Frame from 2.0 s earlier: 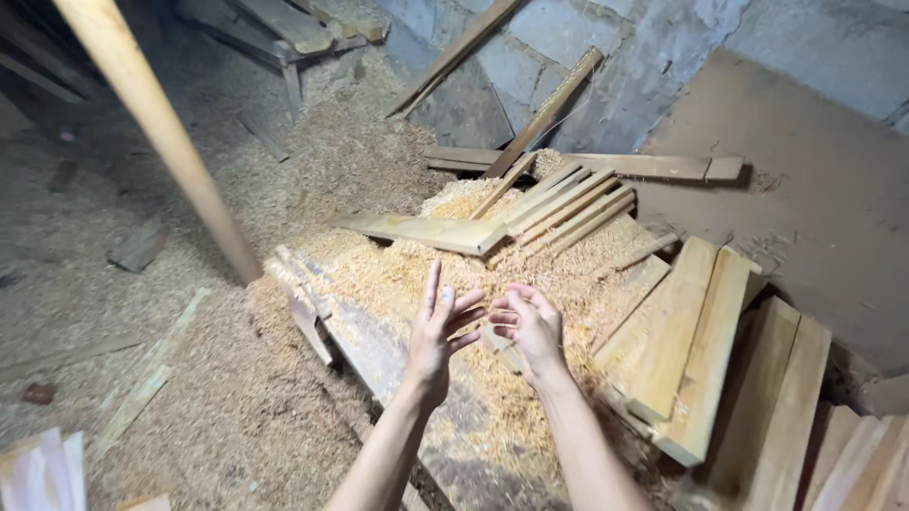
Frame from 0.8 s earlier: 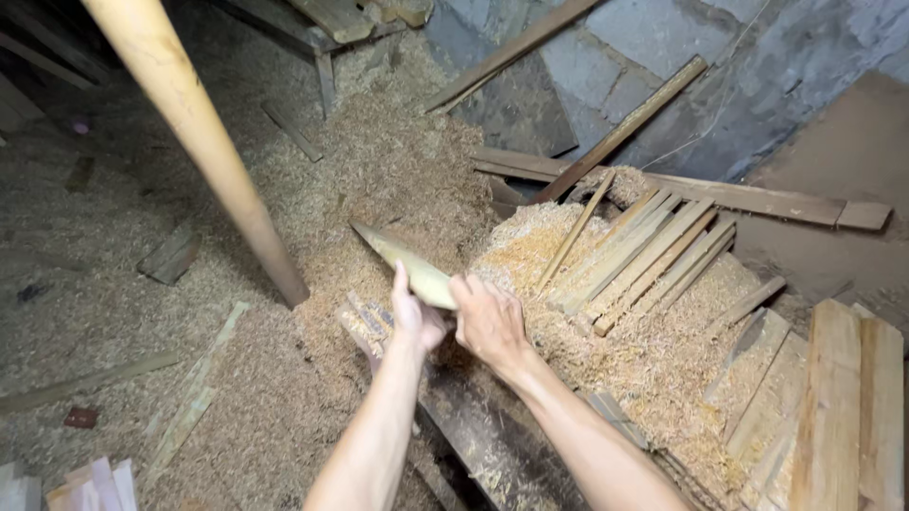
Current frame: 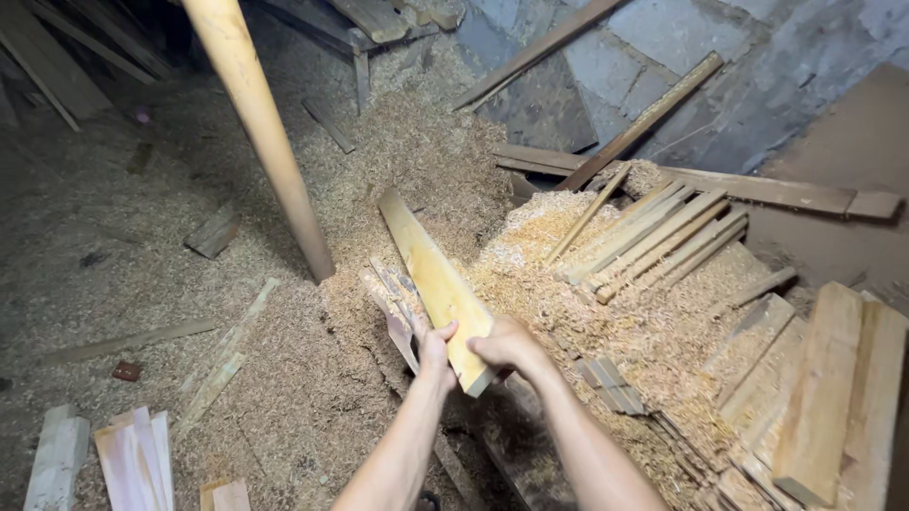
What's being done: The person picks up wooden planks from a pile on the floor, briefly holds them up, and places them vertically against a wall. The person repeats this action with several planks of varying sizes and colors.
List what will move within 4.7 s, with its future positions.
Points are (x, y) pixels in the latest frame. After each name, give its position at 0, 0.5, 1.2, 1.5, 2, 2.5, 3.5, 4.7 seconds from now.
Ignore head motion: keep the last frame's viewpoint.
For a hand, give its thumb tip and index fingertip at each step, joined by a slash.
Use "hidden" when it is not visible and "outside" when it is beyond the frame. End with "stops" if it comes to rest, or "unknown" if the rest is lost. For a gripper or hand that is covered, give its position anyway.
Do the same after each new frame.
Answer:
long yellowish wooden plank: (438, 287) (488, 375) (543, 436) (564, 470) outside outside outside outside
left hand: (454, 318)/(450, 306) (477, 360)/(502, 356) (520, 414)/(549, 405) (515, 408)/(549, 400) (539, 434)/(577, 426) (541, 444)/(570, 430) outside outside
right hand: (474, 346)/(477, 333) (527, 494)/(555, 435) (569, 470)/(579, 458) (603, 492)/(607, 470) (592, 488)/(605, 473) outside/(624, 503) outside outside

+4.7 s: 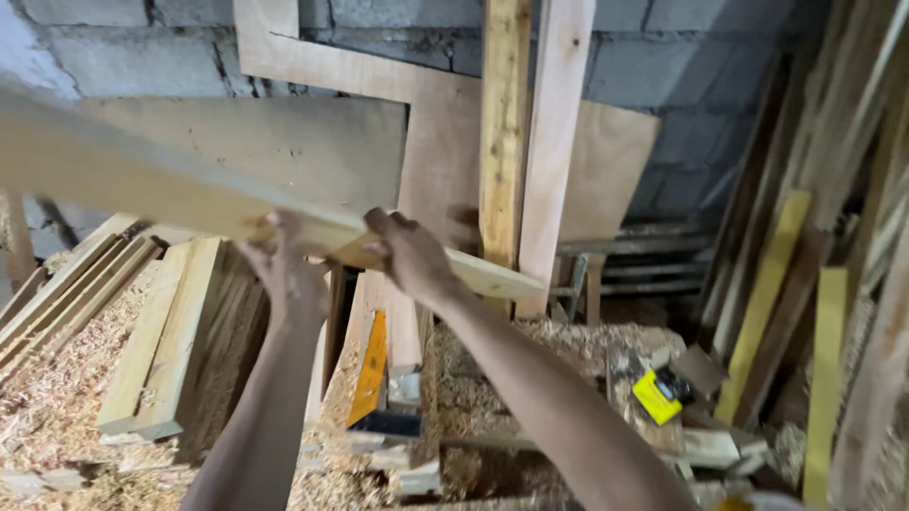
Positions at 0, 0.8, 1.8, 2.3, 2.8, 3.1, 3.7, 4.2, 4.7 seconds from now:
long yellowish wooden plank: (263, 213) (446, 86) (489, 90) (460, 109) (461, 130) (465, 112) (469, 106) (466, 124) (488, 283)
left hand: (282, 216)/(237, 233) (479, 114)/(445, 107) (481, 71)/(464, 44) (452, 129)/(439, 103) (457, 160)/(440, 145) (461, 186)/(446, 173) (450, 163)/(463, 166) (443, 180)/(461, 185) (432, 205)/(426, 206)
right hand: (376, 221)/(366, 228) (483, 181)/(490, 175) (497, 120)/(509, 117) (476, 159)/(475, 151) (472, 190)/(476, 185) (464, 191)/(490, 168) (467, 187)/(472, 189) (467, 192)/(471, 192) (461, 221)/(455, 217)

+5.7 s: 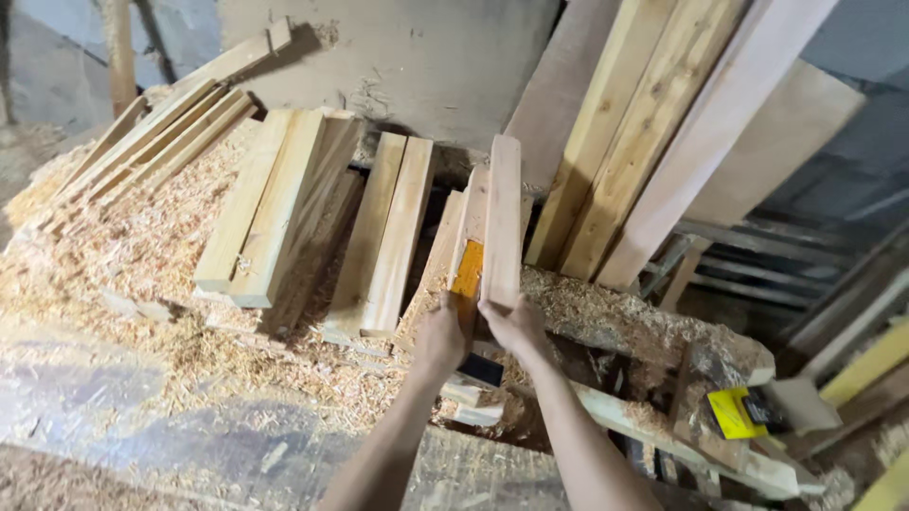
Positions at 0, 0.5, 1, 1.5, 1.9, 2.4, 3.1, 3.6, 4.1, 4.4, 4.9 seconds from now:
orange try square with black handle: (466, 284) (462, 290) (542, 396) (561, 502) outside outside stops
yellow cardboard box of nails: (753, 412) (753, 412) (753, 412) (753, 412) (753, 412) (753, 412) (753, 412) (752, 410) (731, 414) (678, 461) outside
left hand: (454, 319)/(448, 296) (448, 340)/(437, 307) (538, 451)/(536, 425) outside outside outside outside outside (695, 496)/(700, 505) outside outside
right hand: (481, 304)/(512, 307) (484, 346)/(510, 334) (549, 503)/(546, 491) outside outside outside outside (749, 427)/(747, 421) (733, 422)/(740, 422) (689, 470)/(699, 468) outside

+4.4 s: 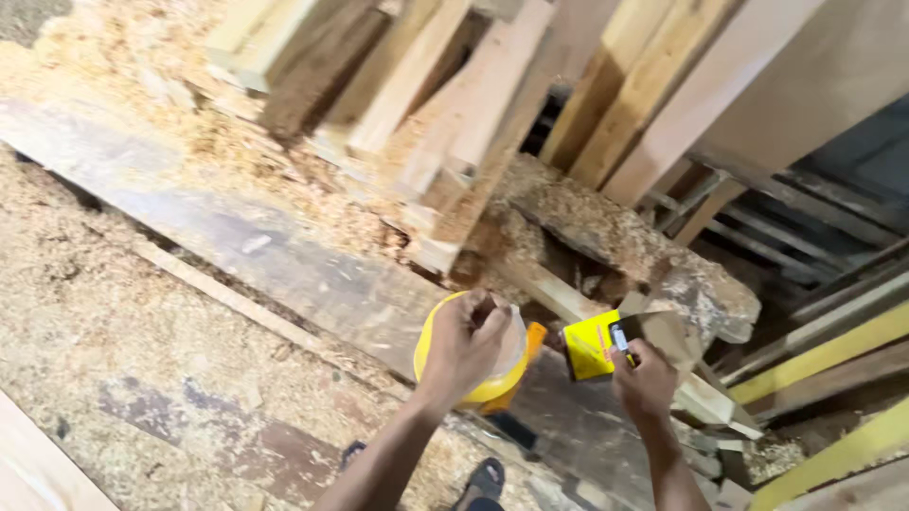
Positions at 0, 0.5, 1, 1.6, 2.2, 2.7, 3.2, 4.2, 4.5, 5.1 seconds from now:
yellow plastic jar with white lid: (473, 351) (309, 320) (168, 266) (59, 150) (32, 118) stops
yellow cardboard box of nails: (608, 342) (437, 317) (282, 243) (180, 174) (148, 160) (134, 163) stops
left hand: (505, 309)/(497, 324) (286, 269)/(291, 283) (94, 198)/(93, 215) outside outside outside (145, 136)/(149, 127) (380, 315)/(391, 305) (436, 330)/(447, 278) (498, 365)/(489, 323)
right hand: (613, 348)/(625, 352) (437, 323)/(452, 326) (285, 247)/(298, 246) (175, 179)/(187, 181) (140, 178)/(139, 187) (123, 126)/(124, 129) (224, 183)/(227, 186) (415, 345)/(413, 338) (479, 370)/(483, 356) (530, 378)/(527, 368)

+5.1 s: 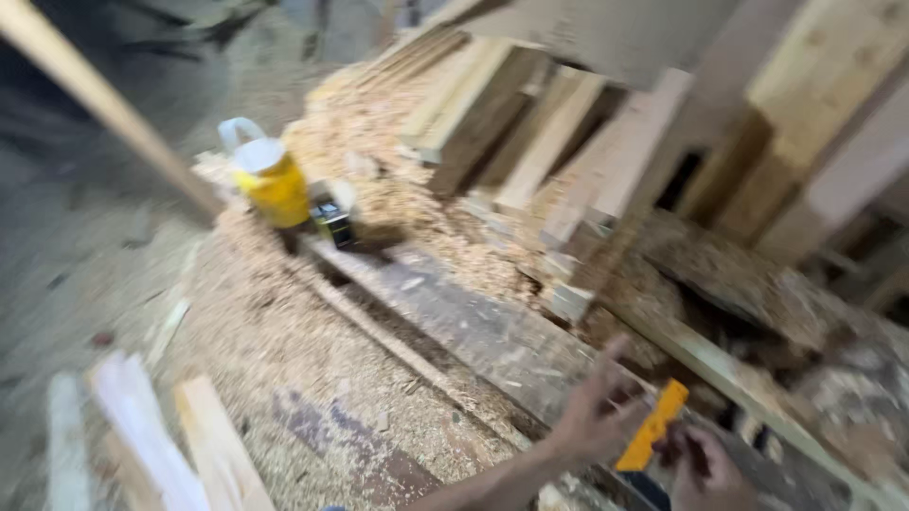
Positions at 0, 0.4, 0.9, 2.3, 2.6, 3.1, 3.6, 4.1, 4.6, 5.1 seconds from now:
dark sawdust-covered wooden block: (859, 419) (859, 419) (859, 419) (791, 347) (724, 341) (692, 307) (712, 298) stops
pair of short pink and grey planks: (642, 148) (642, 148) (642, 148) (642, 148) (642, 148) (642, 148) (642, 148) (644, 150) (666, 223) (746, 269)
left hand: (645, 409)/(634, 367) (657, 397)/(645, 339) (730, 420)/(725, 361) (742, 380)/(736, 377) (683, 362)/(669, 342) (660, 334)/(641, 301) (629, 211)/(633, 193) (610, 220)/(604, 206) (667, 238)/(649, 224) (758, 312)/(718, 278)
right hand: (676, 438)/(672, 428) (698, 447)/(693, 444) (821, 456)/(812, 447) (819, 390)/(850, 376) (743, 383)/(755, 369) (703, 351)/(722, 340) (650, 213)/(645, 214) (616, 201)/(617, 211) (677, 282)/(670, 280) (735, 372)/(734, 358)

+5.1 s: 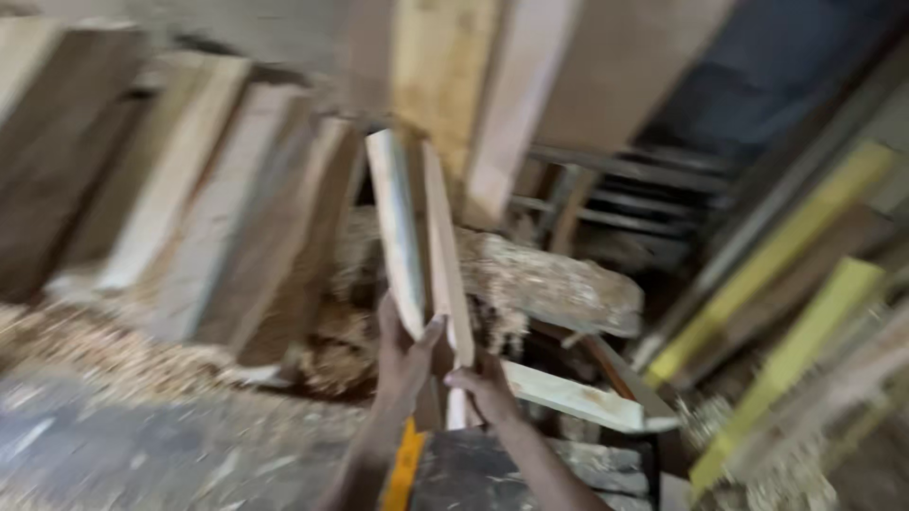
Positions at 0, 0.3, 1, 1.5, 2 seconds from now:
pair of short pink and grey planks: (426, 270) (529, 306) (586, 349) (588, 354) (595, 353)
left hand: (437, 324)/(401, 292) (520, 353)/(501, 324) (561, 382)/(540, 343) (568, 381)/(560, 337) (565, 380)/(561, 340)
right hand: (450, 376)/(452, 354) (536, 393)/(541, 363) (583, 404)/(618, 376) (599, 381)/(606, 367) (609, 381)/(609, 368)

